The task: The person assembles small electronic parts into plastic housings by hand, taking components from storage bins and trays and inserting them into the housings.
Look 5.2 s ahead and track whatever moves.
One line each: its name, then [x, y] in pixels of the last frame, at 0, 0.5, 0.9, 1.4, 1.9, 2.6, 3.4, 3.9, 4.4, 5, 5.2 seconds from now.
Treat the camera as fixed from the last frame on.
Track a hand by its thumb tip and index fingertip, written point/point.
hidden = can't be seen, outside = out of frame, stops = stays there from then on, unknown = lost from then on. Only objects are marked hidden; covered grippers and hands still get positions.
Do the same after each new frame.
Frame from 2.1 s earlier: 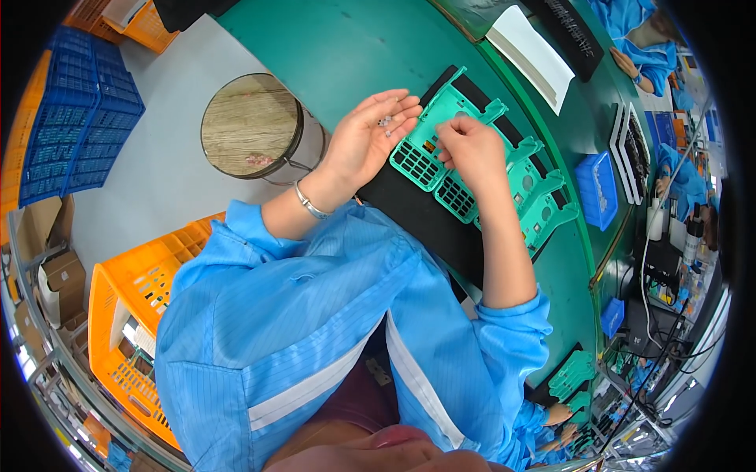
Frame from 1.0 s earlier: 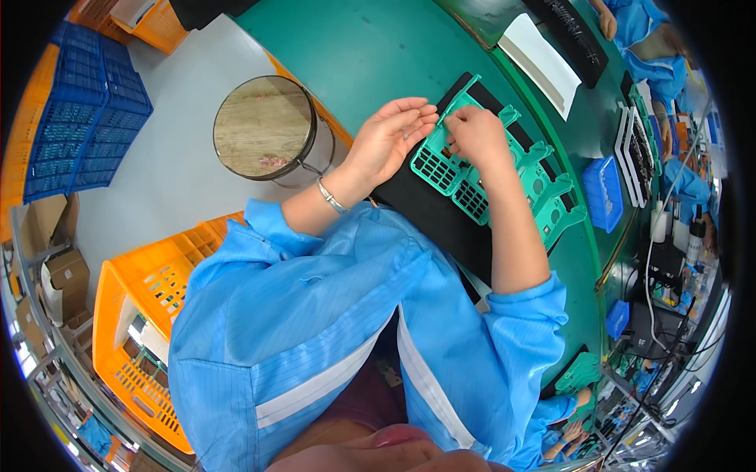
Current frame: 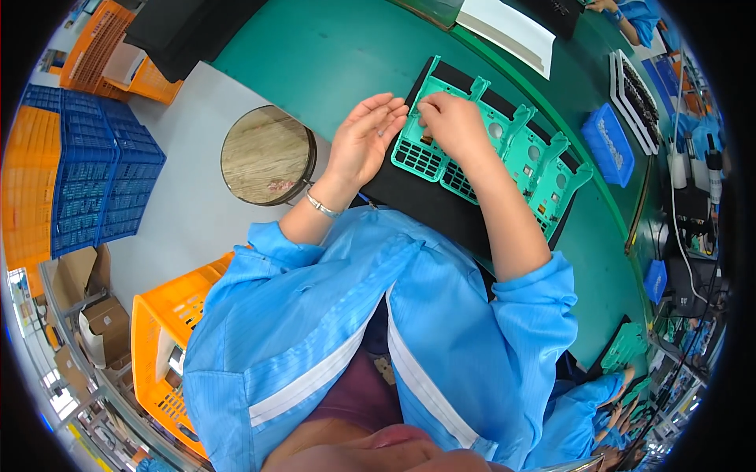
green plastic housing: [425, 133] [425, 133] [425, 133] [425, 133] [425, 133] [493, 157] [609, 326] hidden hidden hidden hidden
green plastic housing: [475, 153] [475, 153] [475, 153] [475, 153] [475, 153] [529, 191] [628, 338] hidden hidden hidden hidden
green plastic housing: [523, 163] [523, 163] [523, 163] [523, 163] [523, 163] [560, 219] [632, 356] hidden hidden hidden hidden
green plastic housing: [553, 192] [553, 192] [553, 192] [553, 192] [553, 192] [582, 246] [634, 371] hidden hidden hidden hidden
black foam mat: [461, 198] [461, 198] [461, 198] [461, 198] [461, 198] [508, 214] [607, 349] hidden hidden hidden hidden
handful of small clear parts: [374, 135] [383, 133] [419, 95] hidden hidden hidden hidden hidden hidden hidden hidden
left hand: [381, 109]/[390, 96] [390, 111]/[398, 99] [434, 76]/[440, 66] [654, 130]/[651, 121] [628, 141]/[627, 122] [487, 134]/[478, 132] [583, 274]/[600, 257] [418, 147]/[425, 118] [143, 27]/[136, 21] [137, 41]/[143, 25] [170, 5]/outside
right hand: [426, 107]/[425, 111] [432, 135]/[426, 116] [523, 187]/[520, 169] [577, 270]/[578, 261] [579, 273]/[580, 264] [576, 281]/[582, 273] [617, 326]/[621, 316] [538, 218]/[532, 200] [453, 185]/[446, 162] [448, 193]/[443, 170] [463, 202]/[458, 180]

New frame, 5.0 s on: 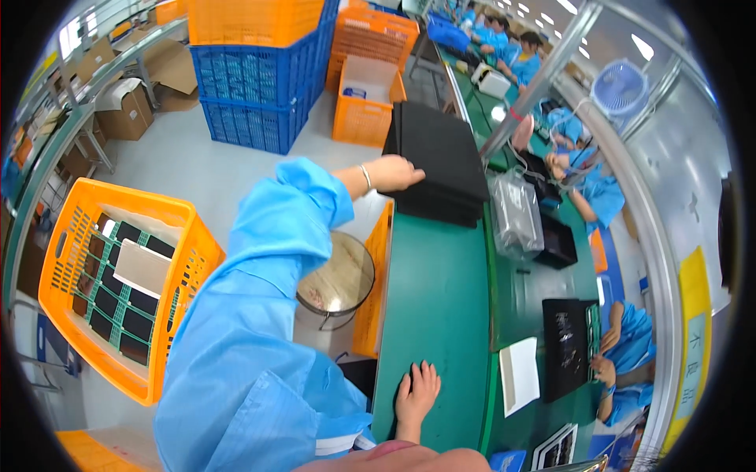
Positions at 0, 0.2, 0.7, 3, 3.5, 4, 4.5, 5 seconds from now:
black foam mat: [439, 151] [440, 158] [454, 183] [354, 416] [320, 428] stops
green plastic housing: hidden hidden hidden [152, 320] [152, 320] [152, 320] [152, 320] [114, 345]
green plastic housing: hidden hidden hidden hidden hidden [145, 303] [145, 303] [125, 330]
white sheet of adhesive strips: [142, 267] [142, 267] [142, 267] [140, 290] [77, 263] [108, 236] [118, 276] [118, 276]
left hand: [406, 179]/[414, 176] [437, 217]/[453, 211] [421, 223]/[425, 206] [111, 296]/[105, 288] [59, 281]/[58, 263] [73, 275]/[77, 268] [120, 324]/[118, 327] [99, 321]/[96, 324]
right hand: [408, 376]/[415, 367] [409, 386]/[417, 376] [411, 396]/[417, 386] [373, 397]/[387, 381] [327, 371]/[336, 355] [256, 386]/[253, 371] [261, 390]/[259, 377] [233, 371]/[230, 361]

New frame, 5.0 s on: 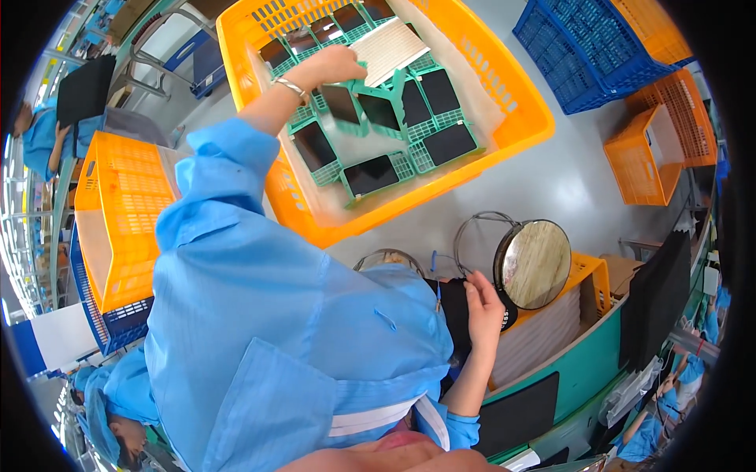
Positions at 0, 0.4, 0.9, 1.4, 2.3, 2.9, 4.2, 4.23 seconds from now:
green plastic housing: hidden hidden hidden hidden [453, 54] [513, 442] [520, 441] [520, 441]
green plastic housing: hidden hidden hidden hidden [444, 47] [485, 433] [478, 455] [478, 455]
green plastic housing: [343, 107] [437, 197] [463, 298] [468, 321] [467, 431] [468, 471] [466, 451] [468, 453]
green plastic housing: [380, 112] [463, 167] [504, 255] [502, 305] [449, 446] outside stops
left hand: [364, 74]/[349, 71] [435, 140]/[450, 108] [493, 171]/[508, 153] [418, 76]/[411, 74] [423, 23]/[422, 18] [519, 447]/[524, 445] [451, 441]/[459, 454] [457, 440]/[463, 454]
right hand: [471, 286]/[475, 273] [500, 239]/[524, 206] [485, 267]/[498, 257] [491, 304]/[498, 302] [479, 442]/[479, 447] [415, 470]/outside [412, 464]/[419, 468] [411, 464]/[419, 468]

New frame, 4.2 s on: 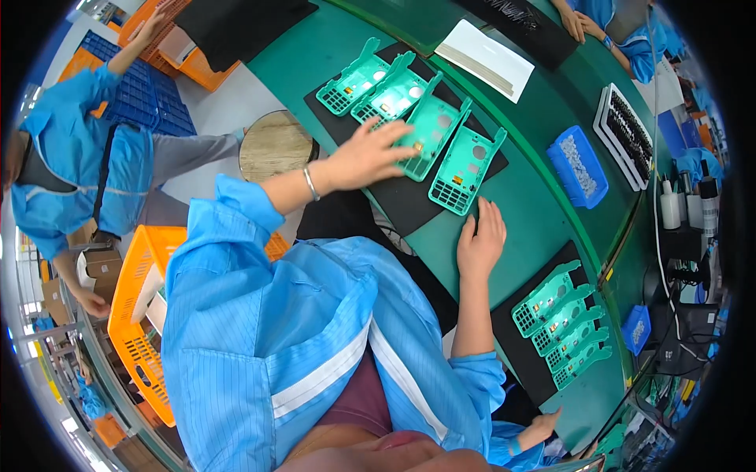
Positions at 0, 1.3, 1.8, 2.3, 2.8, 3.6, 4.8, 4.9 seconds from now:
green plastic housing: [353, 81] [386, 108] [385, 104] [397, 97] stops
green plastic housing: [428, 136] [469, 152] stops
small blue parts bin: [578, 166] [578, 166] [498, 75] stops
handful of small clear parts: hidden hidden hidden hidden [489, 45] [436, 99] [391, 132] [393, 131]
left hand: [396, 174]/[417, 151] [368, 95]/[377, 77] [376, 76]/[384, 56] [394, 46]/[402, 34] [470, 29]/[488, 42] [441, 63]/[473, 83] [412, 113]/[430, 126] [414, 113]/[432, 125]
right hand: [474, 219]/[481, 201] [537, 186]/[543, 181] [532, 65]/[538, 60] [504, 67]/[504, 65] [494, 47]/[492, 45] [450, 87]/[456, 88] [486, 174]/[489, 178] [485, 176]/[490, 174]

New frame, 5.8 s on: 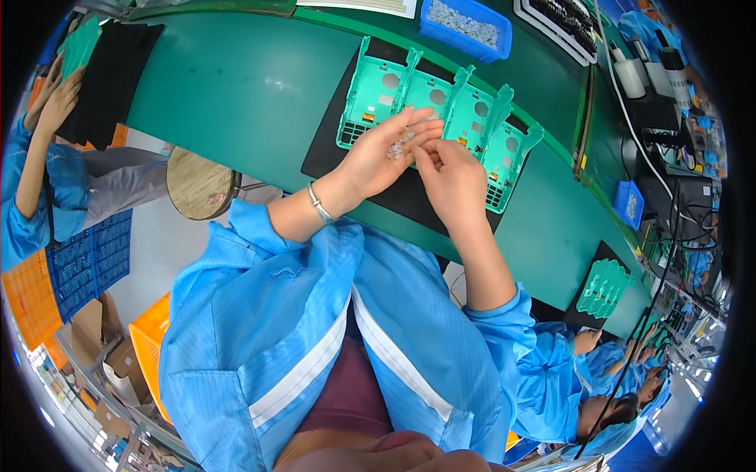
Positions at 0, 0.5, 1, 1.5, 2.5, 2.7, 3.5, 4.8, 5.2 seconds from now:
handful of small clear parts: [399, 145] [383, 147] hidden hidden [325, 127] [313, 131] [300, 131] [301, 144] hidden
left hand: [403, 108]/[433, 114] [396, 117]/[413, 110] [379, 109]/[396, 108] [379, 100]/[392, 100] [330, 93]/[353, 84] [318, 93]/[339, 83] [308, 95]/[323, 90] [304, 105]/[317, 102] [284, 103]/[309, 104]
right hand: [421, 152]/[427, 154] [464, 120]/[463, 125] [457, 113]/[460, 115] [459, 132]/[453, 113] [408, 104]/[411, 106] [402, 102]/[404, 103] [399, 122]/[394, 101] [324, 112]/[327, 109] [336, 95]/[344, 97]

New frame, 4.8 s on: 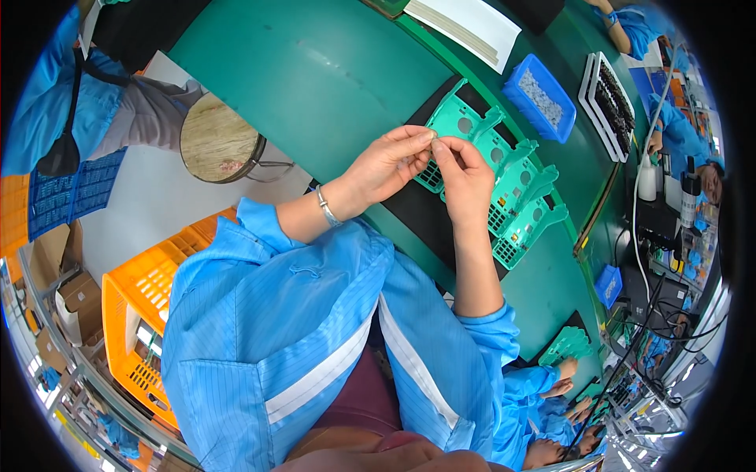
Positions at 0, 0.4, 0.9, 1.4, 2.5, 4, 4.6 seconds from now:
black foam mat: [458, 201] [458, 201] [458, 201] [458, 201] [466, 211] [395, 153] [392, 154]
green plastic housing: [449, 132] [449, 132] [449, 132] [449, 132] [455, 149] [382, 82] [370, 82]
green plastic housing: [488, 159] [488, 159] [488, 159] [488, 159] [490, 181] [416, 114] [404, 114]
green plastic housing: [513, 194] [513, 194] [513, 194] [513, 194] [524, 205] [448, 144] [445, 140]
green plastic housing: [524, 231] [524, 231] [524, 231] [524, 231] [543, 242] [474, 186] [458, 187]
left hand: [421, 132]/[431, 134] [396, 117]/[413, 127] [413, 134]/[422, 140] [426, 146]/[433, 138] [444, 166]/[460, 142] [451, 212]/[469, 179] [437, 171]/[449, 137]
right hand: [435, 146]/[435, 143] [437, 129]/[439, 133] [440, 124]/[437, 125] [450, 125]/[444, 126] [558, 264]/[560, 257] [494, 219]/[504, 195] [494, 224]/[503, 200]

